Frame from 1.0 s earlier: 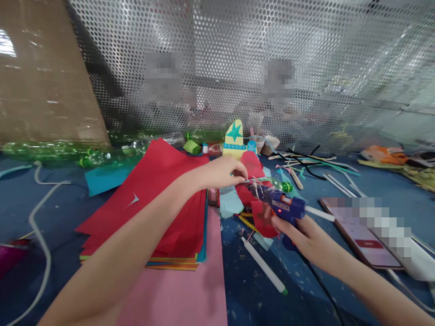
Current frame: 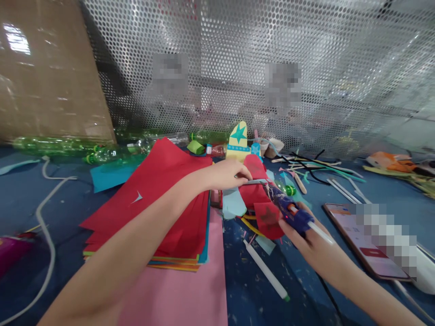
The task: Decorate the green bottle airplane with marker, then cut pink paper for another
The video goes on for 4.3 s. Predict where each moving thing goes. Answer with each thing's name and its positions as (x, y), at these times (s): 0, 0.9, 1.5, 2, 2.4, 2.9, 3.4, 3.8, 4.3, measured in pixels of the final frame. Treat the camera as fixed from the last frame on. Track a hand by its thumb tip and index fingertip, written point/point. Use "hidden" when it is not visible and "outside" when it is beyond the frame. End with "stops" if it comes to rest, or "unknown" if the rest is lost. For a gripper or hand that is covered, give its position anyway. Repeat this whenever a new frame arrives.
blue hot glue gun: (295, 215) (295, 214) (294, 213) (301, 210) (294, 213) (276, 215) (277, 216) (285, 213) (279, 216)

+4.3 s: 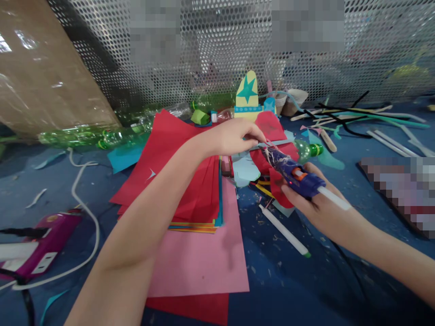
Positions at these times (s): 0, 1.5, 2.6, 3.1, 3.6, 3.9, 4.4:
blue hot glue gun: (296, 177) (288, 178) (315, 173) (334, 167) (334, 189) (334, 201) (350, 224)
right hand: (284, 185)/(284, 188) (276, 185)/(277, 191) (306, 183)/(295, 191) (325, 183)/(305, 179) unknown

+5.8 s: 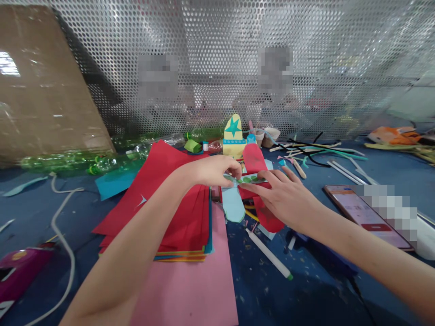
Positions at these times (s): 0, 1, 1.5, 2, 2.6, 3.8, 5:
light blue paper strip with green dots: (249, 179) (250, 178) (254, 179) (255, 179) (259, 173) (258, 170) (253, 163)
bottle airplane with red and light blue wings: (253, 188) (254, 186) (255, 187) (257, 186) (260, 181) (260, 179) (255, 174)
left hand: (230, 185)/(238, 182) (234, 183)/(240, 184) (238, 185)/(239, 188) (238, 178)/(237, 159) (224, 197)/(238, 174) (237, 208)/(236, 171) (224, 181)/(225, 160)
right hand: (264, 193)/(240, 184) (261, 192)/(240, 181) (280, 197)/(261, 184) (298, 179)/(290, 168) (294, 186)/(284, 184) (293, 192)/(276, 187) (287, 195)/(278, 184)

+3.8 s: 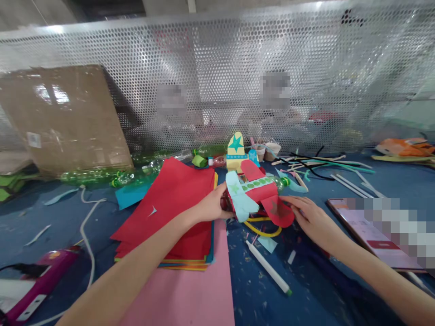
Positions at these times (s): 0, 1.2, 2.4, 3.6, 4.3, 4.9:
light blue paper strip with green dots: (258, 183) (251, 177) hidden hidden hidden hidden
bottle airplane with red and light blue wings: (260, 192) (248, 190) hidden (149, 157) (141, 163) (134, 169)
red paper sheets: (175, 210) (175, 210) (175, 210) (178, 249) (182, 242) (182, 242)
left hand: (238, 220)/(237, 184) (225, 194)/(228, 174) unknown
right hand: (292, 205)/(277, 200) (286, 207)/(278, 197) (285, 214)/(280, 201) stops

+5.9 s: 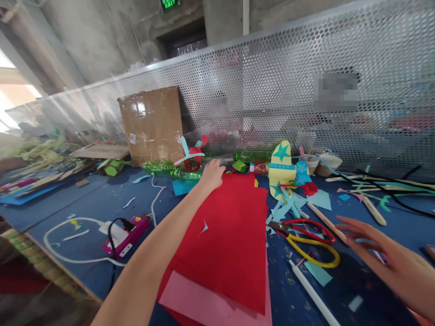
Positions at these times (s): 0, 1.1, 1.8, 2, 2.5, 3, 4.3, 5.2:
blue hot glue gun: (382, 273) (382, 273) (387, 293) (395, 294) (414, 281) (399, 268) stops
bare green plastic bottle: (216, 164) (307, 206) (292, 193) (295, 195) (293, 191) (287, 183) (276, 177) (279, 180)
scissors with red and yellow handles: (300, 235) (300, 235) (300, 235) (300, 235) (300, 235) (299, 235) hidden (311, 241)
light blue paper scraps: (287, 206) (287, 206) (287, 206) (287, 206) (287, 206) (287, 206) hidden (315, 200)
left hand: (227, 173)/(225, 167) (269, 220)/(274, 195) (279, 208)/(274, 191) (283, 209)/(277, 190) (282, 205)/(274, 187) (280, 198)/(271, 187) (267, 185)/(265, 184) (268, 188)/(266, 185)

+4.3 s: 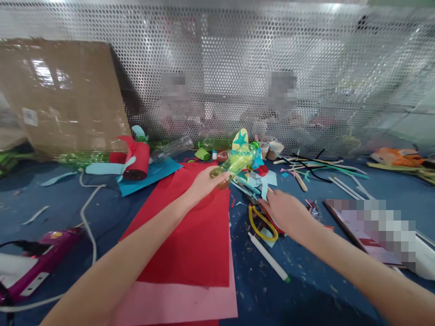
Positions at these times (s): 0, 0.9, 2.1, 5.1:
bare green plastic bottle: (236, 164) (238, 166) (250, 183) (200, 191)
scissors with red and yellow handles: hidden (263, 215) (274, 201) (273, 202)
left hand: (228, 172)/(226, 171) (229, 175)/(227, 173) (232, 193)/(234, 177) (185, 181)/(184, 176)

